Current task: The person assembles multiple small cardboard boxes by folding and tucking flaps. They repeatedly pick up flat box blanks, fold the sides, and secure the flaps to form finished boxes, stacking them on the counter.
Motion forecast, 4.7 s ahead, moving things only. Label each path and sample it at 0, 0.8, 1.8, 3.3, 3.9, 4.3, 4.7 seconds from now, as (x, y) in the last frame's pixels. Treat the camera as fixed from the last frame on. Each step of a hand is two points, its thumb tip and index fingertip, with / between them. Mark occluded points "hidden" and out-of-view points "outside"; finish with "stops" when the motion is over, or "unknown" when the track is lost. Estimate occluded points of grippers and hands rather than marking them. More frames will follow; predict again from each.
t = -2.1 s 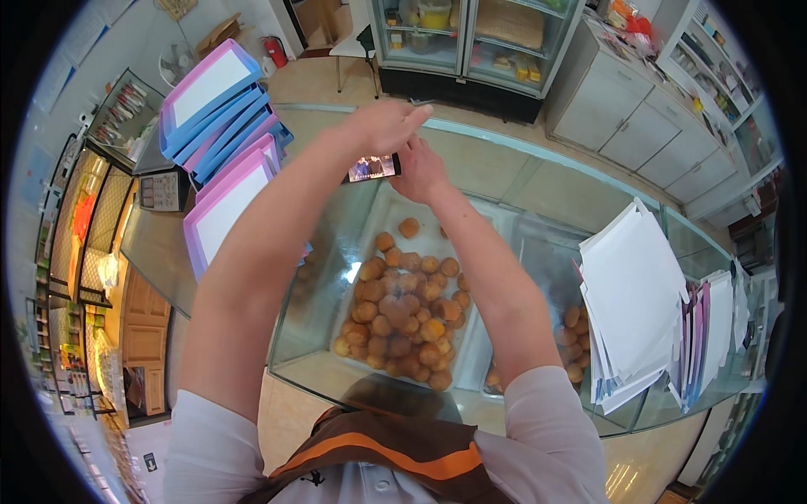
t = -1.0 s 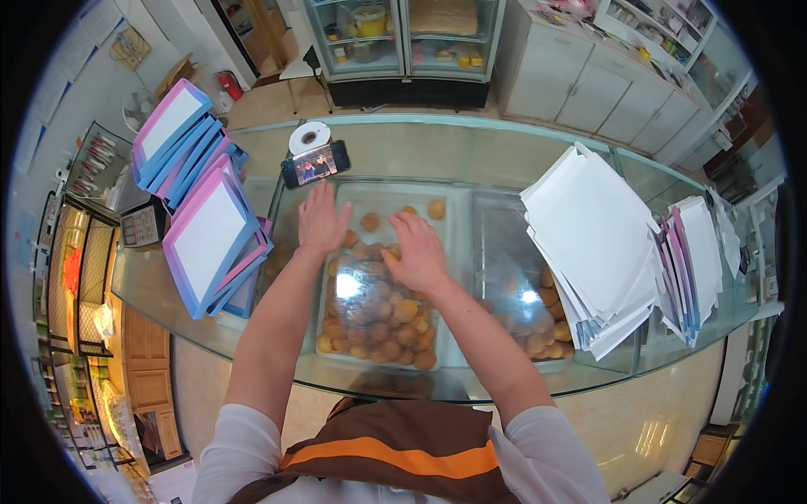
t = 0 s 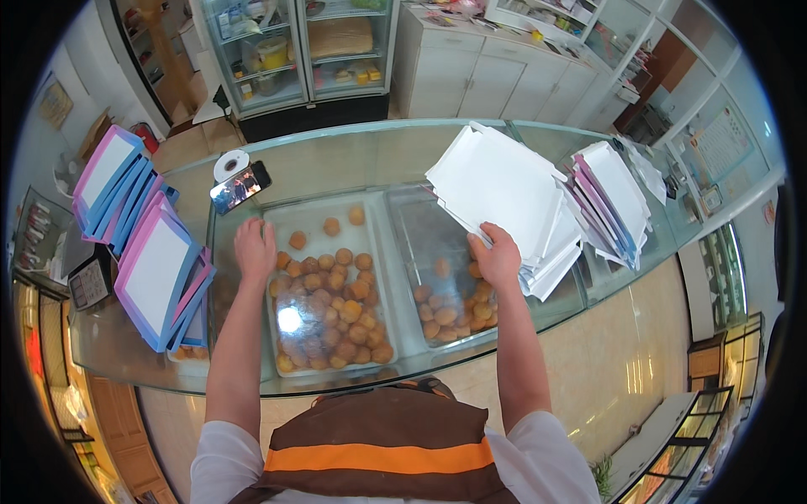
pink and blue cardboard box: (496, 192) (523, 143) (394, 380) (357, 341) stops
left hand: (269, 227)/(262, 223) (288, 287)/(280, 281) (329, 369)/(358, 341) (268, 374)/(254, 352) (264, 372)/(256, 356) (269, 371)/(263, 344) (266, 370)/(256, 337)
right hand: (474, 237)/(483, 229) (554, 181)/(554, 187) (486, 284)/(415, 302) (483, 283)/(471, 282) (473, 290)/(467, 293) (472, 290)/(465, 277) (471, 290)/(459, 275)

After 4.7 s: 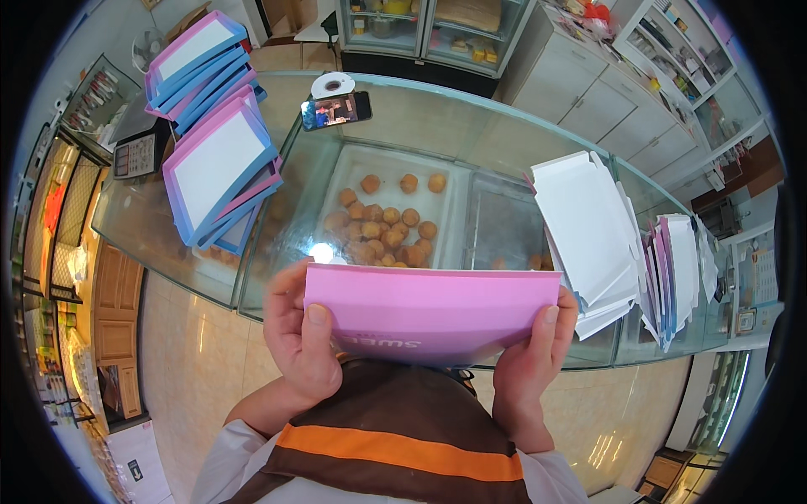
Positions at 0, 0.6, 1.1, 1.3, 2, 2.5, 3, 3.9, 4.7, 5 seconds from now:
pink and blue cardboard box: (431, 311) (436, 316) (429, 303) (409, 270) (417, 246) (413, 236) (414, 233) (414, 295) (431, 301) (436, 299)
left hand: (316, 312)/(316, 270) (310, 306)/(324, 288) (302, 306)/(317, 303) (332, 322)/(342, 322) (356, 319)/(361, 314) (433, 321)/(433, 315) (434, 315)/(431, 309) (327, 245)/(338, 216) (337, 282)/(333, 279) (342, 269)/(348, 248)
right hand: (555, 305)/(545, 285) (568, 313)/(544, 305) (568, 301)/(544, 302) (501, 329)/(498, 320) (479, 325)/(461, 297) (467, 320)/(462, 283) (450, 318)/(454, 304) (515, 259)/(499, 239) (537, 288)/(530, 296) (542, 295)/(535, 288)

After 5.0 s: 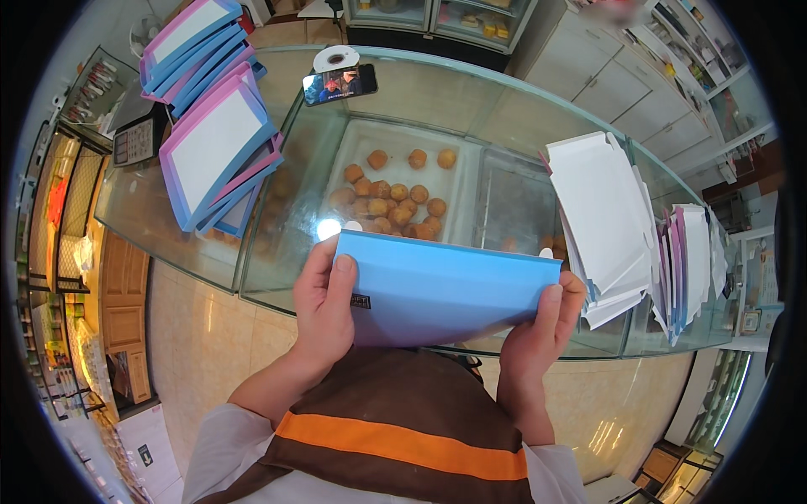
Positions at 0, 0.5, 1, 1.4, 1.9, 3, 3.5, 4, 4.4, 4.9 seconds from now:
pink and blue cardboard box: (445, 287) (445, 290) (429, 259) (434, 247) (446, 229) (456, 230) (431, 226) (428, 224) (441, 233) (462, 214)
left hand: (343, 254)/(351, 230) (342, 261)/(351, 261) (366, 320)/(363, 319) (370, 308)/(372, 303) (395, 303)/(393, 291) (392, 302)/(390, 288) (425, 325)/(435, 302) (441, 315)/(434, 306) (414, 302)/(411, 295) (384, 286)/(377, 273)
right hand: (558, 286)/(551, 278) (553, 292)/(536, 289) (490, 324)/(491, 317) (484, 309)/(473, 288) (424, 304)/(421, 296) (403, 300)/(401, 293) (471, 303)/(453, 286) (455, 312)/(460, 297) (457, 319)/(468, 313) (501, 317)/(516, 311)

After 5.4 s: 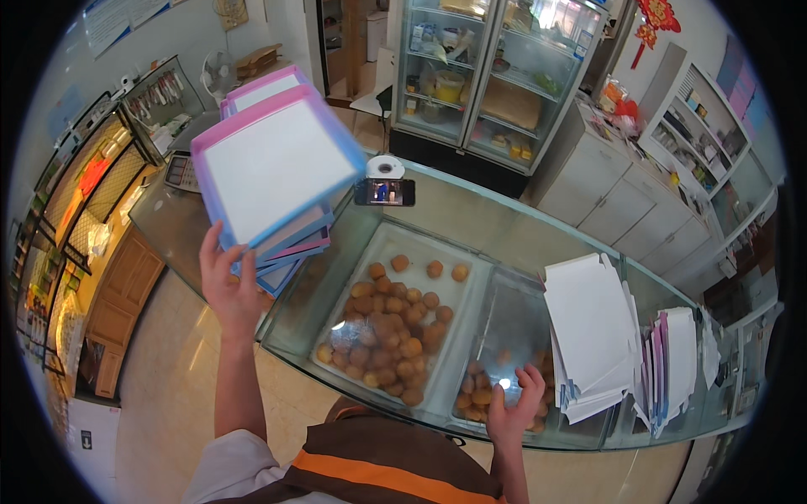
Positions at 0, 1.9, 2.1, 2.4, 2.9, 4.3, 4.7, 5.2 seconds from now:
pink and blue cardboard box: (275, 170) (257, 199) stops
pink and blue cardboard box: (589, 324) hidden (772, 273) (712, 305) (628, 362) (420, 302) (417, 307) (321, 397)
flat box blank with white inside: hidden (603, 346) (603, 346) hidden hidden (625, 332) (608, 354) (608, 354)
left hand: (249, 254)/(245, 249) (358, 325)/(356, 316) (403, 332)/(401, 316) (554, 328)/(555, 271) (565, 338)/(558, 285) (326, 271)/(343, 279) (313, 300)/(330, 293) (254, 451)/(224, 421)

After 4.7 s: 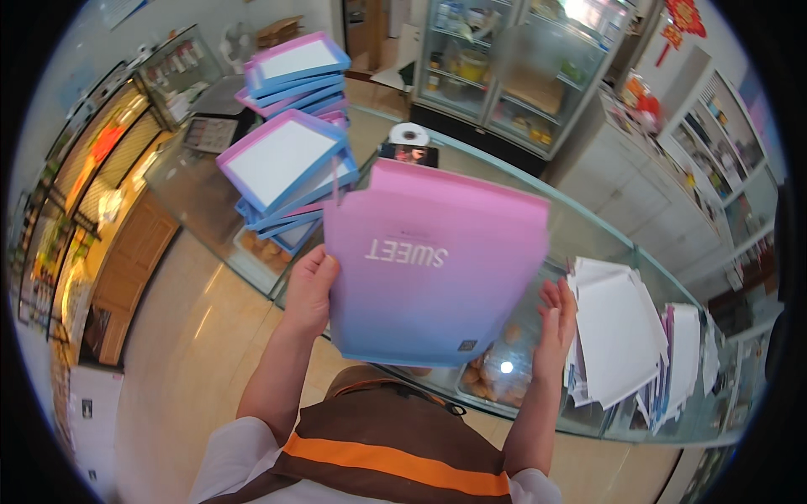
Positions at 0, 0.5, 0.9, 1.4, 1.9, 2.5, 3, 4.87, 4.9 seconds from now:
pink and blue cardboard box: (435, 267) (331, 359) (324, 447) (394, 347) (476, 319) (446, 338) (456, 333) (448, 280) (448, 281)
left hand: (331, 255)/(347, 250) (258, 412)/(230, 380) outside/(246, 481) (319, 381)/(282, 345) (409, 298)/(386, 280) (367, 298)/(376, 284) (372, 284)/(379, 279) (452, 361)/(450, 354) (453, 361)/(450, 354)
right hand: (553, 307)/(558, 282) (411, 305)/(408, 272) (386, 363)/(353, 328) (535, 249)/(506, 222) (592, 310)/(582, 304) (548, 341)/(538, 340) (546, 334)/(535, 335) (475, 361)/(469, 328) (475, 362)/(470, 330)

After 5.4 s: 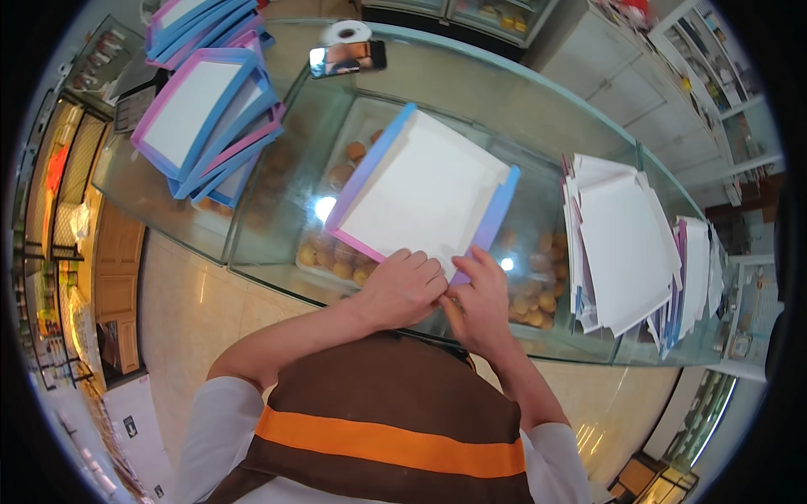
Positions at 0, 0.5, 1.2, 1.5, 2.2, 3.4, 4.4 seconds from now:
pink and blue cardboard box: (422, 195) (458, 216) (425, 268) (425, 271) (425, 271) (412, 224) (406, 212)
left hand: (436, 296)/(429, 287) (328, 245)/(355, 229) (310, 229)/(324, 226) (321, 232)/(324, 236) (324, 229)/(336, 233) (365, 292)/(363, 286) (355, 233)/(350, 214)
right hand: (447, 297)/(455, 281) (579, 221)/(555, 201) (546, 254)/(530, 249) (542, 260)/(531, 270) (531, 265)/(515, 269) (473, 297)/(449, 267) (457, 291)/(455, 285)

